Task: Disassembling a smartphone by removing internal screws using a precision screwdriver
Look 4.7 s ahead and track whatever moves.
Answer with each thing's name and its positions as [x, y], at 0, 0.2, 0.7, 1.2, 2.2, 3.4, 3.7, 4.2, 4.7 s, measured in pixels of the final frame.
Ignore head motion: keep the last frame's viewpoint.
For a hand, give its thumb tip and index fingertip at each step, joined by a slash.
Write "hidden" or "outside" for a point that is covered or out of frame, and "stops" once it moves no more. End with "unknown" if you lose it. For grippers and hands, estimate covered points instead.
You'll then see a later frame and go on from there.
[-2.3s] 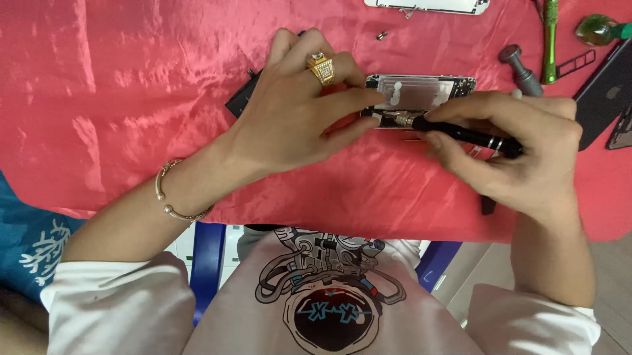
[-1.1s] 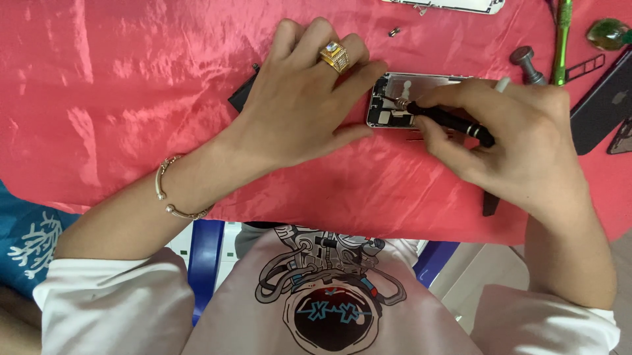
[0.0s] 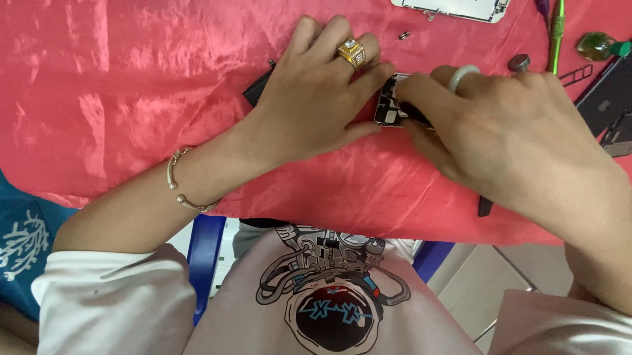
black precision screwdriver: [415, 113] [410, 107] [409, 106] [435, 110] [492, 118] [455, 118] [468, 122] [515, 118] [553, 77]
left hand: [396, 126]/[381, 65] [388, 127]/[373, 70] [387, 129]/[374, 73] [384, 131]/[375, 70] [401, 131]/[411, 70] [388, 129]/[395, 70] [406, 117]/[408, 82] [443, 80]/[435, 95] [436, 6]/[440, 2]
right hand: [405, 123]/[416, 87] [398, 101]/[458, 118] [403, 105]/[433, 107] [390, 127]/[396, 94] [480, 118]/[481, 105] [443, 121]/[440, 104] [453, 124]/[453, 112] [501, 117]/[503, 104] [534, 76]/[537, 61]

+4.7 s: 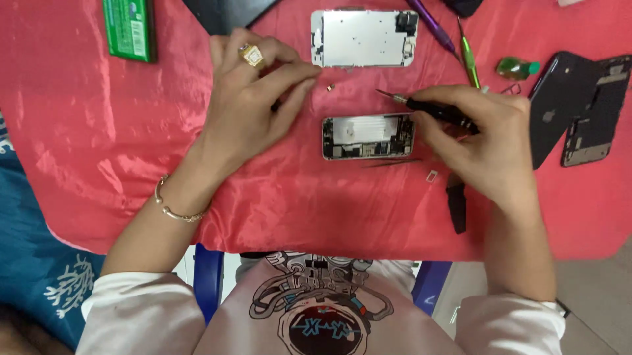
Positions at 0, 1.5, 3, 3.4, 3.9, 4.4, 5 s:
black precision screwdriver: [431, 109] [405, 64] [446, 161] [393, 232] [390, 236] [391, 239] [400, 244]
left hand: [316, 74]/[317, 71] [350, 38]/[338, 33] [353, 157]/[357, 148] [338, 220]/[343, 209] [349, 229]/[355, 223] [356, 237]/[363, 232] [359, 240]/[364, 235]
right hand: [417, 111]/[415, 99] [393, 63]/[394, 50] [421, 160]/[423, 145] [374, 236]/[379, 222] [375, 242]/[381, 229] [383, 242]/[380, 229] [389, 246]/[389, 235]

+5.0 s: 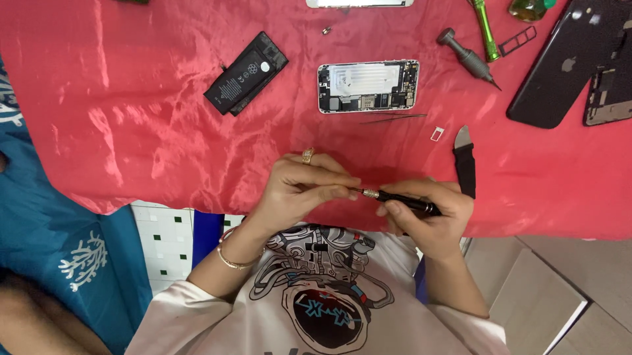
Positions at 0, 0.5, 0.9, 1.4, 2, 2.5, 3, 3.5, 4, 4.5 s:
black precision screwdriver: [395, 199] [395, 201] [390, 195] [397, 204] [405, 217] [407, 214] [404, 209] [401, 208] [403, 199] [401, 196]
left hand: [349, 190]/[355, 184] [351, 195]/[357, 188] [350, 190]/[356, 183] [352, 196]/[356, 187] [358, 211]/[362, 204] [361, 215]/[365, 211] [354, 207]/[367, 205] [357, 212]/[366, 206] [343, 199]/[348, 187] [344, 189]/[346, 184]
right hand: [383, 201]/[384, 190] [384, 202]/[383, 192] [384, 196]/[379, 183] [377, 205]/[386, 194] [393, 220]/[398, 211] [396, 218]/[397, 208] [407, 203]/[395, 200] [391, 215]/[387, 200] [388, 209]/[386, 193] [394, 209]/[399, 185]

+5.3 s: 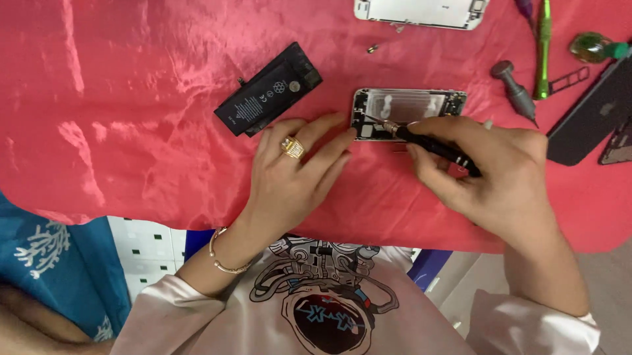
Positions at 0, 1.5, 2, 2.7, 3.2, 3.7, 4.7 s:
black precision screwdriver: [425, 144] [426, 169] [447, 176] [451, 175] [457, 215] [444, 227] [450, 186]
left hand: [348, 149]/[351, 130] [345, 147]/[348, 122] [367, 155]/[372, 141] [386, 162]/[388, 147] [384, 199]/[387, 184] [378, 206]/[386, 197] [359, 150]/[360, 134]
right hand: [414, 144]/[415, 128] [410, 168]/[418, 155] [430, 177]/[441, 166] [436, 176]/[445, 165] [441, 213]/[449, 199] [428, 224]/[436, 215] [435, 181]/[441, 174]

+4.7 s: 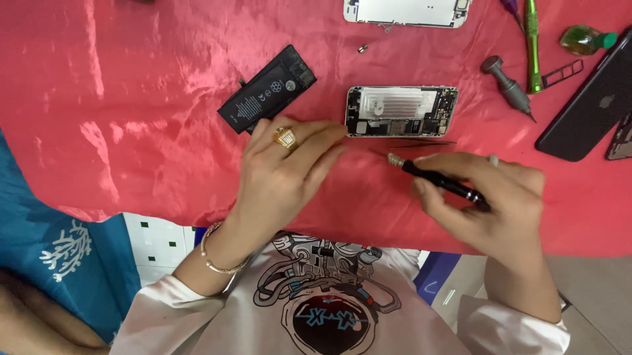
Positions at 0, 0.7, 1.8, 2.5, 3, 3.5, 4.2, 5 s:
black precision screwdriver: [433, 177] [401, 133] [400, 139] [410, 156] [416, 156] [416, 163] [412, 134] [401, 133]
left hand: [345, 144]/[344, 129] [325, 122]/[342, 121] [324, 126]/[332, 108] [335, 137]/[342, 133] [345, 150]/[345, 143] [344, 155]/[346, 146] [348, 132]/[346, 124] [325, 126]/[342, 122]
right hand: [418, 173]/[424, 166] [394, 129]/[394, 121] [396, 133]/[390, 127] [388, 155]/[396, 150] [400, 162]/[405, 145] [408, 169]/[419, 153] [402, 131]/[411, 124] [395, 127]/[395, 123]

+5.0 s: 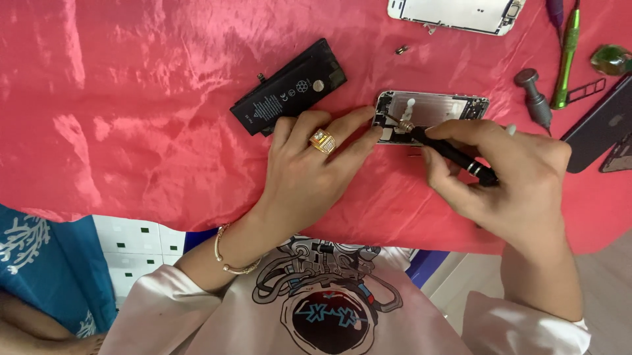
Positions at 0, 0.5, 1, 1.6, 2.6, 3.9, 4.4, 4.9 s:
black precision screwdriver: [441, 147] [440, 148] [439, 151] [449, 184] [468, 208] [472, 204] [473, 202] [473, 176]
left hand: [356, 133]/[375, 130] [353, 132]/[374, 129] [361, 133]/[376, 132] [375, 146]/[375, 136] [384, 202]/[389, 190] [387, 182]/[390, 173] [388, 184]/[395, 177] [381, 156]/[377, 127]
right hand: [435, 140]/[437, 136] [432, 143]/[434, 138] [432, 144]/[430, 142] [434, 175]/[440, 173] [463, 214]/[466, 193] [457, 197]/[465, 189] [450, 205]/[462, 191] [447, 167]/[455, 154]

